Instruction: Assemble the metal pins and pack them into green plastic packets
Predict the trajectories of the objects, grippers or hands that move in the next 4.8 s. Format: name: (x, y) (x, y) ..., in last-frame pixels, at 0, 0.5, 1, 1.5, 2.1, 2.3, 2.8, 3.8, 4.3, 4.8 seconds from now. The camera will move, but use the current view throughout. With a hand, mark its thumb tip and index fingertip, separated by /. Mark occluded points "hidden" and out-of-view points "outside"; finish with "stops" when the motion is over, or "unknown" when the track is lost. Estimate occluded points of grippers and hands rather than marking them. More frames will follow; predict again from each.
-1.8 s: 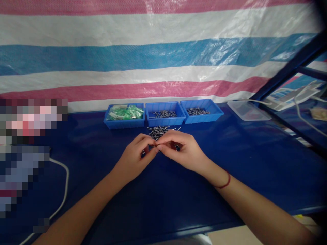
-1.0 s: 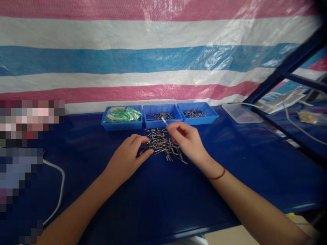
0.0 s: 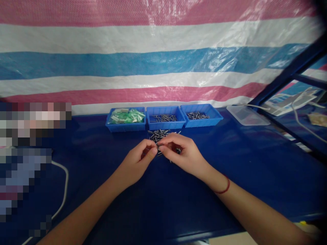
metal pin: hidden hidden hidden hidden hidden hidden (155, 147) (153, 145) (192, 114) hidden
left hand: (157, 149)/(157, 152) (160, 153)/(160, 150) (160, 153)/(157, 151) (158, 150)/(154, 147) (147, 153)/(145, 149) (147, 155)/(144, 156) (155, 150)/(156, 154) (154, 149)/(153, 146) (151, 147)/(151, 142) (149, 150)/(149, 151)
right hand: (161, 149)/(159, 147) (162, 150)/(161, 150) (163, 150)/(159, 150) (160, 149)/(159, 152) (195, 119)/(192, 118) (184, 124)/(181, 124) (159, 150)/(155, 148) (158, 150)/(156, 153) (196, 114)/(193, 115) (174, 132)/(171, 135)

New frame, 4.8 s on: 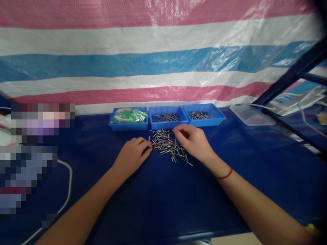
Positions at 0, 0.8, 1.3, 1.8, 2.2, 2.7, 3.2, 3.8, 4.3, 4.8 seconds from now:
metal pin: hidden (158, 149) (159, 148) (158, 146) (159, 145) (173, 128) hidden hidden hidden hidden
pile of metal pins: (168, 144) (168, 144) (168, 144) (168, 144) (168, 144) (168, 144) (168, 144) (167, 145) (160, 144) (162, 139)
left hand: (151, 149)/(151, 150) (155, 149)/(157, 151) (158, 150)/(156, 147) (157, 148)/(156, 148) (155, 147)/(155, 145) (157, 150)/(157, 142) (158, 156)/(158, 139) (159, 155)/(164, 144) (157, 150)/(160, 142) (154, 148)/(153, 144)
right hand: (176, 132)/(173, 134) (162, 152)/(158, 152) (159, 153)/(163, 160) (160, 152)/(160, 155) (162, 149)/(161, 151) (177, 129)/(178, 134) (184, 125)/(185, 121) (167, 161)/(169, 136) (161, 142)/(158, 141) (158, 148)/(152, 145)

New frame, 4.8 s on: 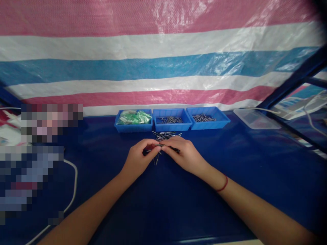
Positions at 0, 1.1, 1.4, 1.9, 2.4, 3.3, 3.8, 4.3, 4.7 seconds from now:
metal pin: (160, 146) (161, 149) (165, 148) (197, 114) hidden hidden hidden hidden hidden
metal pin: hidden hidden hidden hidden hidden (137, 143) (137, 143) (137, 143) (136, 152)
left hand: (159, 149)/(158, 145) (159, 152)/(161, 148) (158, 150)/(160, 149) (158, 153)/(162, 152) (157, 162)/(158, 147) (158, 150)/(158, 154) (164, 156)/(165, 156) (163, 156)/(161, 154) (160, 155)/(158, 147)
right hand: (163, 149)/(157, 146) (165, 152)/(162, 152) (166, 151)/(164, 151) (200, 115)/(197, 118) (188, 128)/(186, 125) (173, 147)/(167, 144) (168, 150)/(165, 150) (169, 152)/(163, 151) (167, 151)/(163, 155)

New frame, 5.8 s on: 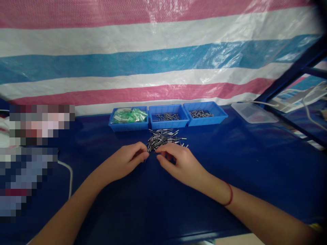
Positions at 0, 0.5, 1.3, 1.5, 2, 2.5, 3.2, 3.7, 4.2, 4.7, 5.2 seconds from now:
metal pin: (149, 154) (156, 154) (156, 155) (155, 151) (164, 128) hidden hidden hidden hidden hidden hidden
left hand: (148, 155)/(146, 159) (157, 155)/(157, 161) (159, 157)/(159, 161) (158, 155)/(158, 156) (153, 151)/(149, 140) (148, 150)/(150, 147) (144, 154)/(140, 156) (153, 156)/(153, 151) (153, 152)/(153, 151) (153, 152)/(153, 154) (152, 151)/(153, 151)
right hand: (160, 157)/(156, 156) (158, 155)/(155, 154) (159, 155)/(156, 155) (161, 152)/(158, 153) (170, 134)/(168, 139) (199, 115)/(196, 115) (162, 153)/(157, 156) (159, 153)/(157, 154) (158, 153)/(156, 157) (156, 157)/(153, 159) (160, 151)/(159, 151)

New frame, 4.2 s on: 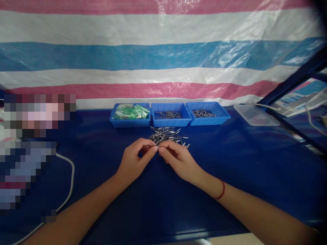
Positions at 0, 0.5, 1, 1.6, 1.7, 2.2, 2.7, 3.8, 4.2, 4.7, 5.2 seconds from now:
metal pin: (158, 146) (157, 149) (159, 145) (188, 115) (206, 108) hidden hidden hidden hidden hidden hidden
metal pin: hidden hidden hidden hidden hidden (146, 146) (151, 146) (159, 147) (159, 147) (154, 145) (193, 110)
left hand: (155, 149)/(154, 148) (155, 149)/(154, 151) (154, 149)/(155, 148) (152, 149)/(155, 145) (151, 149)/(155, 147) (148, 150)/(150, 145) (150, 149)/(153, 146) (158, 149)/(159, 150) (158, 151)/(160, 150) (158, 149)/(156, 146) (153, 146)/(153, 138)
right hand: (159, 150)/(158, 155) (157, 154)/(154, 156) (162, 149)/(161, 148) (198, 117)/(196, 118) (213, 108)/(210, 108) (189, 123)/(189, 116) (167, 143)/(162, 144) (162, 149)/(162, 149) (163, 149)/(163, 151) (164, 148)/(162, 148) (190, 119)/(187, 123)

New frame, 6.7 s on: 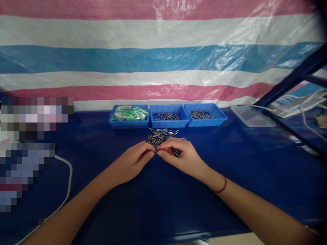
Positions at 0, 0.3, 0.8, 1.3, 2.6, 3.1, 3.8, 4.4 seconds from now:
metal pin: (156, 152) (157, 153) (154, 151) (165, 129) hidden hidden hidden hidden
metal pin: hidden hidden hidden hidden (145, 142) (155, 147) (159, 150) (158, 138)
left hand: (154, 153)/(156, 157) (157, 156)/(156, 157) (155, 155)/(154, 154) (153, 149)/(149, 142) (143, 144)/(142, 145) (153, 149)/(154, 153) (158, 154)/(160, 153) (155, 152)/(154, 139)
right hand: (160, 154)/(159, 153) (160, 154)/(159, 156) (162, 153)/(159, 153) (171, 135)/(168, 139) (171, 136)/(169, 142) (163, 146)/(162, 146) (163, 151)/(159, 150) (166, 143)/(164, 147)

